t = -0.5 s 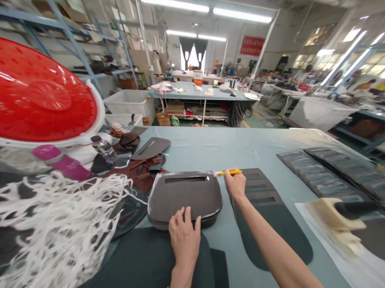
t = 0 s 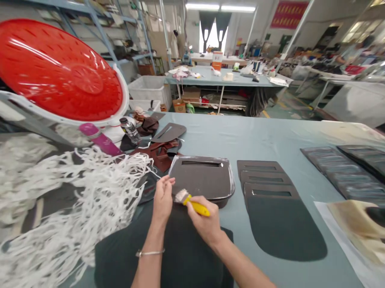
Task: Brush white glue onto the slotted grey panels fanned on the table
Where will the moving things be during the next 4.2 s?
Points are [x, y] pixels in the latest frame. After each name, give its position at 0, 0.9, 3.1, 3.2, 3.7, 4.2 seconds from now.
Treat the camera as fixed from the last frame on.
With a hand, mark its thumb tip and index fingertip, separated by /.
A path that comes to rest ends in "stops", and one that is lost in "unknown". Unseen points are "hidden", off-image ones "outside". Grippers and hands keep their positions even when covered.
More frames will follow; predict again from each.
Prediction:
yellow-handled glue brush: [192, 203] [218, 170] hidden [345, 228] [332, 216] [327, 212]
slotted grey panel: [202, 178] [202, 178] [335, 247] [320, 242] [302, 229] [298, 227]
left hand: [172, 183]/[172, 177] [187, 188]/[184, 179] [274, 214]/[264, 203] [273, 219]/[265, 213] [265, 224]/[253, 222] [262, 223]/[254, 223]
right hand: [194, 202]/[192, 201] [215, 168]/[213, 168] unknown

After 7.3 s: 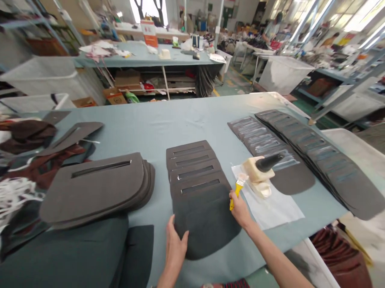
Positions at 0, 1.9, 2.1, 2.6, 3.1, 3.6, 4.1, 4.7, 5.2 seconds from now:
yellow-handled glue brush: [236, 192] [270, 206] [216, 191] outside [121, 152] [71, 209] [116, 198] [95, 166] [84, 159]
dark green fabric piece: [206, 220] [205, 212] stops
left hand: [185, 228]/[173, 215] [159, 231]/[161, 227] [114, 220]/[118, 213] [78, 216]/[83, 206] [81, 213]/[82, 202] [31, 215]/[43, 205] [42, 210]/[50, 198] [52, 207]/[56, 196] [55, 206]/[59, 196]
right hand: [237, 205]/[230, 198] [265, 207]/[265, 205] [212, 193]/[216, 188] outside/[3, 200] [114, 149]/[121, 152] [63, 209]/[70, 212] [107, 196]/[113, 196] [86, 166]/[93, 167] [75, 160]/[81, 162]

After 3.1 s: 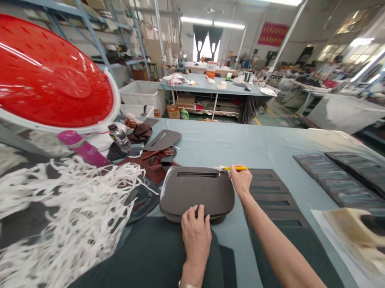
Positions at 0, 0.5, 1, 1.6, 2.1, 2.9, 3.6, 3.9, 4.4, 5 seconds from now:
yellow-handled glue brush: [233, 169] [230, 216] [256, 217] [225, 178] [214, 169] [249, 187] [270, 198] [338, 243] [373, 277] [353, 265]
slotted grey panel: [197, 192] [197, 192] [197, 192] [197, 192] [197, 192] [195, 193] [251, 223] [281, 265] outside [303, 275]
left hand: [205, 217]/[204, 206] [184, 207]/[185, 200] [178, 203]/[178, 193] [182, 202]/[182, 193] [182, 202]/[182, 193] [229, 183]/[224, 181] [304, 239]/[282, 218] [282, 253]/[277, 236] [307, 275]/[307, 266] [280, 270]/[263, 265]
right hand: [230, 165]/[229, 168] [227, 214]/[226, 218] [246, 212]/[247, 213] [219, 177]/[218, 178] [210, 168]/[209, 171] [243, 187]/[238, 182] [266, 197]/[262, 196] [332, 243]/[323, 239] [360, 275]/[359, 275] [343, 266]/[341, 263]

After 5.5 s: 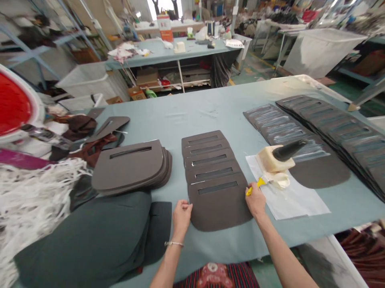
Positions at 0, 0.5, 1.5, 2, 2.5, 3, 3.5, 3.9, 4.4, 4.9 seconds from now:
yellow-handled glue brush: [256, 186] [255, 186] [255, 184] [248, 188] [166, 214] [177, 213] [269, 233] [289, 231] [271, 211] [278, 213]
slotted grey panel: [220, 202] [219, 203] [221, 203] [217, 187] stops
dark green fabric piece: [87, 238] [87, 238] [87, 238] outside outside [99, 260] [208, 236] [250, 233] [223, 220] [223, 222]
left hand: [191, 204]/[188, 204] [191, 204]/[187, 204] [192, 205]/[190, 204] [126, 234]/[121, 230] [123, 238]/[133, 231] [118, 217]/[121, 211] [214, 214]/[210, 200] [264, 238]/[250, 207] [200, 229]/[189, 215] [202, 225]/[199, 220]
right hand: [248, 189]/[250, 187] [249, 189]/[250, 187] [247, 189]/[248, 187] [243, 197]/[239, 192] [154, 227]/[160, 221] [171, 228]/[168, 226] [256, 232]/[261, 235] [279, 225]/[283, 225] [261, 216]/[260, 213] [258, 213]/[264, 212]

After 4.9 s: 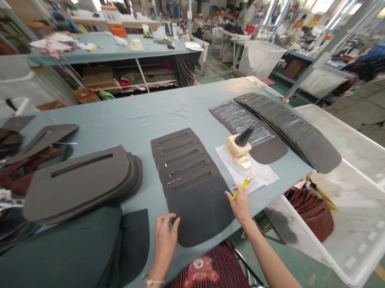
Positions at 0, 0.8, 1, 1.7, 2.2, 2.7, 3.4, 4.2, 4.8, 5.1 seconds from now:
yellow-handled glue brush: [242, 187] [187, 198] [167, 186] outside [100, 141] [94, 180] [64, 173] [52, 160] [102, 154] [86, 159]
slotted grey panel: [78, 182] [78, 182] [78, 182] [78, 182] [78, 182] [78, 182] [78, 182] [78, 182] [78, 182] [63, 184]
dark green fabric piece: [202, 210] [214, 198] stops
left hand: [180, 218]/[177, 215] [91, 276]/outside unknown
right hand: [227, 192]/[232, 190] [176, 206]/[181, 206] [162, 190]/[165, 183] outside [92, 139]/[99, 142] [86, 179]/[93, 183] [57, 173]/[64, 172] [49, 160]/[50, 161] [94, 158]/[97, 152] [77, 163]/[75, 160]

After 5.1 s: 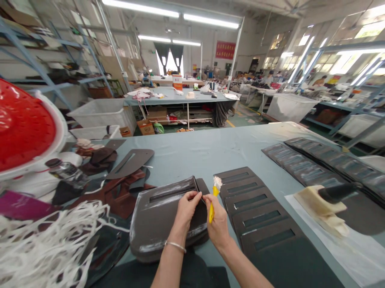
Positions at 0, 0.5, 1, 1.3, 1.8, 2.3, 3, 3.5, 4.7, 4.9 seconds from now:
yellow-handled glue brush: [214, 199] [214, 205] [304, 248] [369, 279] [353, 267] [344, 264] [347, 265] [345, 265] [345, 264] [346, 266]
slotted grey panel: [167, 216] [180, 221] outside outside outside outside outside outside outside outside
left hand: [202, 193]/[199, 194] [184, 234]/[179, 214] outside/[253, 276] outside outside outside outside outside outside outside
right hand: [209, 203]/[203, 198] [205, 211]/[205, 209] unknown

